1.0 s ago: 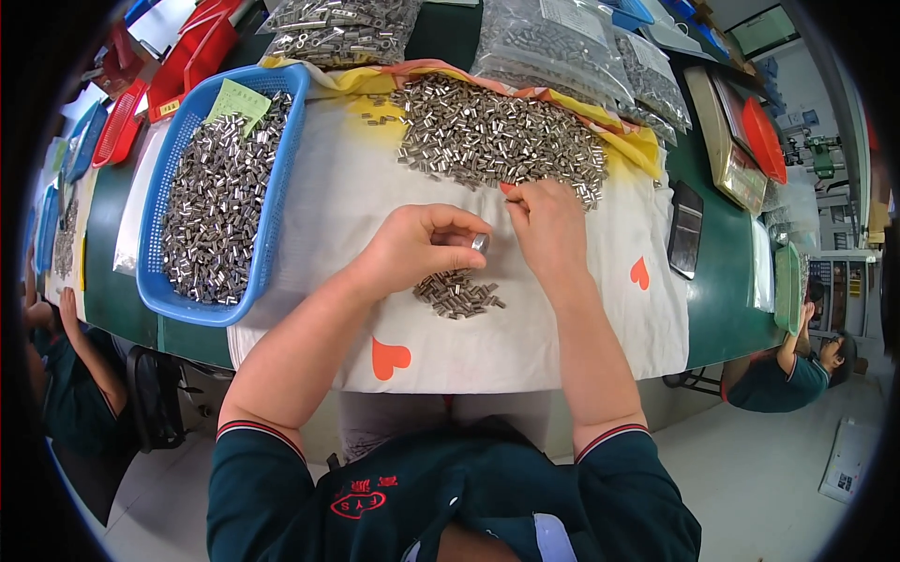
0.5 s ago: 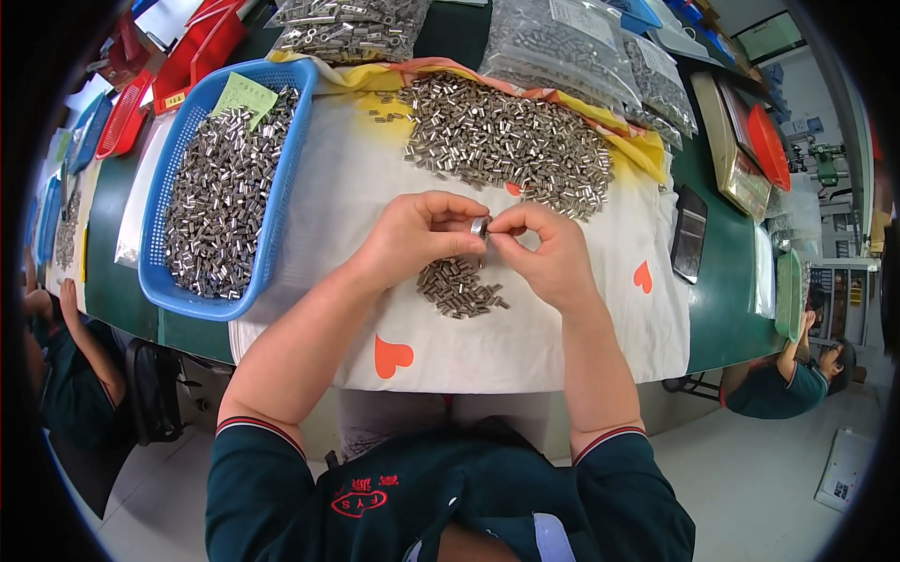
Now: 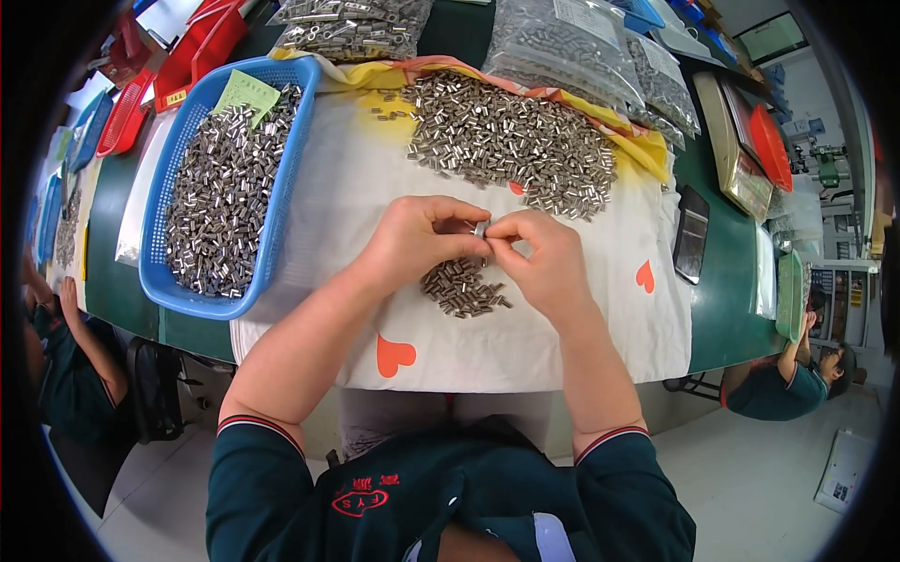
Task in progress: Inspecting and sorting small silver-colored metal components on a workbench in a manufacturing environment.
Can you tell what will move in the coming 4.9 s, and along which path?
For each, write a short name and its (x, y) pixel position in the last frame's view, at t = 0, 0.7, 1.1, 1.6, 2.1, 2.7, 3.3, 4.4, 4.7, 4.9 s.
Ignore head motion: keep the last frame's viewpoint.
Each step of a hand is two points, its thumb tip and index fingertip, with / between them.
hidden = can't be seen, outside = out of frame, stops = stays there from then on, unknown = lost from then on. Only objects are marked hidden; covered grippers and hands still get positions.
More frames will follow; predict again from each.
round metal ring gauge: (480, 230) (495, 272) (485, 225) (486, 234) (488, 253) (486, 231) (484, 228) (478, 226) (476, 226) (477, 235)
left hand: (481, 245)/(480, 219) (490, 290)/(499, 261) (480, 240)/(486, 212) (485, 248)/(488, 222) (483, 273)/(493, 244) (485, 248)/(487, 222) (480, 242)/(485, 217) (470, 243)/(478, 209) (473, 244)/(477, 212) (473, 250)/(476, 219)
right hand: (498, 243)/(505, 236) (522, 207)/(523, 196) (507, 234)/(505, 225) (498, 246)/(504, 234) (535, 214)/(538, 208) (500, 244)/(503, 240) (502, 245)/(505, 235) (506, 235)/(506, 225) (498, 240)/(501, 236) (496, 245)/(501, 242)

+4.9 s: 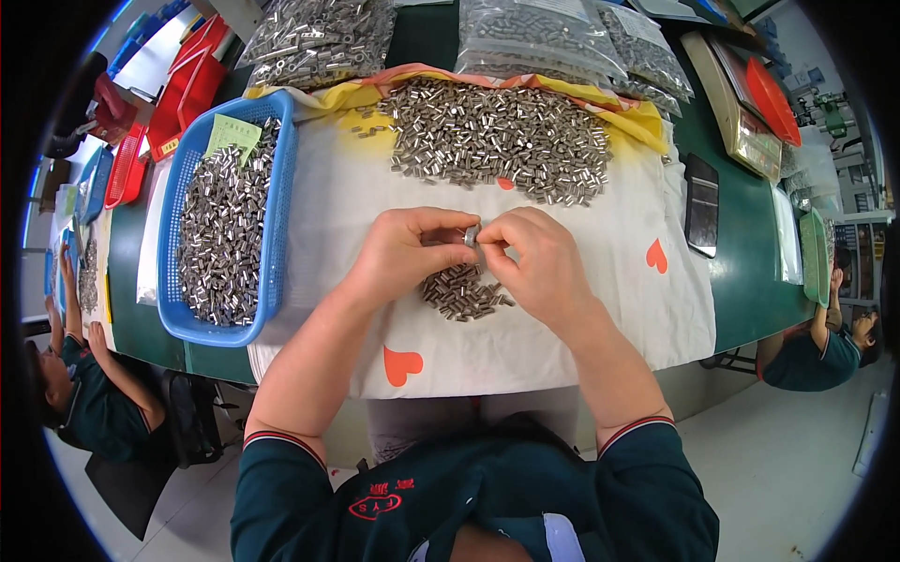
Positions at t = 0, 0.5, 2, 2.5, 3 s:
round metal ring gauge: (472, 236) (473, 228) (458, 223) (491, 276) (497, 304)
small silver metal sleeve: (478, 240) (480, 234) (668, 159) hidden hidden
left hand: (469, 252)/(469, 220) (469, 244)/(472, 212) (457, 238)/(458, 208) (483, 289)/(492, 258) (487, 322)/(502, 293)
right hand: (490, 244)/(494, 241) (492, 240)/(492, 229) (674, 154)/(674, 151) (634, 168)/(632, 162) (544, 198)/(543, 198)

